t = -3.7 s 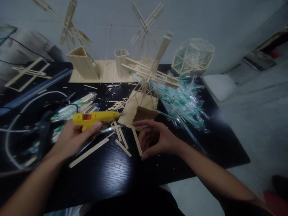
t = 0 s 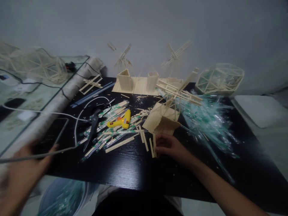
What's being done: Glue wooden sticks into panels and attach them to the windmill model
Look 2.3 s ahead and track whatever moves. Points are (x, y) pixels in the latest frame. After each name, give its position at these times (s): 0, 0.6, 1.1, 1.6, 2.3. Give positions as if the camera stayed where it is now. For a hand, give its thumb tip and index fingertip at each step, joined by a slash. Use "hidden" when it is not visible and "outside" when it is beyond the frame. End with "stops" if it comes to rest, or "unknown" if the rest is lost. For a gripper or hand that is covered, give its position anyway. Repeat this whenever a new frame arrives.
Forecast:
short wooden stick: (152, 148) (152, 148) (152, 148) (152, 148) (153, 141)
left hand: (54, 144)/(37, 143) (54, 143)/(46, 141) (55, 144)/(42, 140) unknown

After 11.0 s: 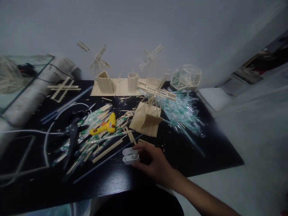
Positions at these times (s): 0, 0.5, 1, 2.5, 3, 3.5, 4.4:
white earbud charging case: (130, 156) (133, 155) (132, 159) hidden outside outside outside
right hand: (132, 165)/(131, 151) (134, 166)/(135, 148) (134, 170)/(132, 150) (140, 153)/(140, 155) (147, 143)/(147, 149) (145, 142)/(145, 147) (151, 146)/(151, 150)

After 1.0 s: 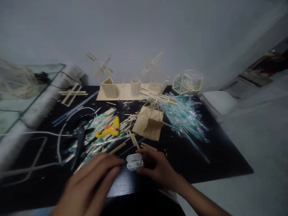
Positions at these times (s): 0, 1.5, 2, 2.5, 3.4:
white earbud charging case: (135, 162) hidden outside outside outside
right hand: (136, 173)/(135, 153) (142, 156)/(142, 158) (150, 147)/(149, 152) (148, 145)/(148, 150) (153, 149)/(153, 153)

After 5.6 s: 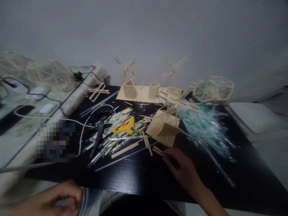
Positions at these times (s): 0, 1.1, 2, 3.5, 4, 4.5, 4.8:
yellow hot glue gun: (126, 128) (126, 128) (126, 128) (137, 118) (138, 116) (142, 119) (142, 120)
long translucent glue stick: (125, 157) (125, 157) (146, 161) (163, 182) (164, 181) (159, 181) (164, 184)
left hand: (76, 198)/(76, 208) (133, 126)/(132, 127) (146, 162)/(140, 166) (135, 125)/(134, 121) (133, 124)/(134, 118) (136, 126)/(138, 118) (135, 127)/(138, 116)
right hand: (165, 157)/(163, 154) (156, 153)/(155, 146) (157, 157)/(154, 154) (142, 142)/(135, 146) (145, 139)/(140, 144) (147, 140)/(142, 146) (144, 143)/(146, 151)

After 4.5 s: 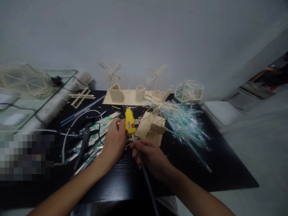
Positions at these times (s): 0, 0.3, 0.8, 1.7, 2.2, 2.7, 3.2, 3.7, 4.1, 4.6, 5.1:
yellow hot glue gun: (130, 122) (130, 123) (134, 120) (122, 126) (121, 130) (120, 133) (122, 134) (123, 134) (123, 131) (111, 124) (118, 129)
short wooden stick: hidden hidden hidden (151, 153) (147, 149) (145, 145) (146, 144) (138, 144) (138, 144) (143, 141) (142, 142)
short wooden stick: hidden hidden hidden (150, 155) (145, 151) (142, 146) (144, 144) (135, 145) (135, 147) (127, 138) (131, 142)
long translucent glue stick: (147, 178) (152, 181) (141, 174) (81, 117) (86, 123) (95, 119) (100, 129) (92, 145) (94, 142) (87, 142) (88, 140)
left hand: (124, 129)/(126, 121) (123, 130)/(125, 119) (128, 127)/(130, 120) (125, 129)/(125, 137) (125, 132)/(126, 139) (123, 137)/(124, 140) (129, 140)/(129, 140) (137, 142)/(132, 140) (135, 142)/(130, 138) (127, 133)/(119, 129) (131, 139)/(125, 134)
right hand: (134, 141)/(131, 148) (131, 145)/(134, 153) (136, 137)/(130, 142) (155, 157)/(153, 152) (146, 156)/(148, 155) (145, 156)/(144, 150) (145, 154)/(145, 149) (137, 157)/(138, 149) (138, 154)/(138, 150) (139, 147)/(141, 146) (140, 144)/(140, 145)

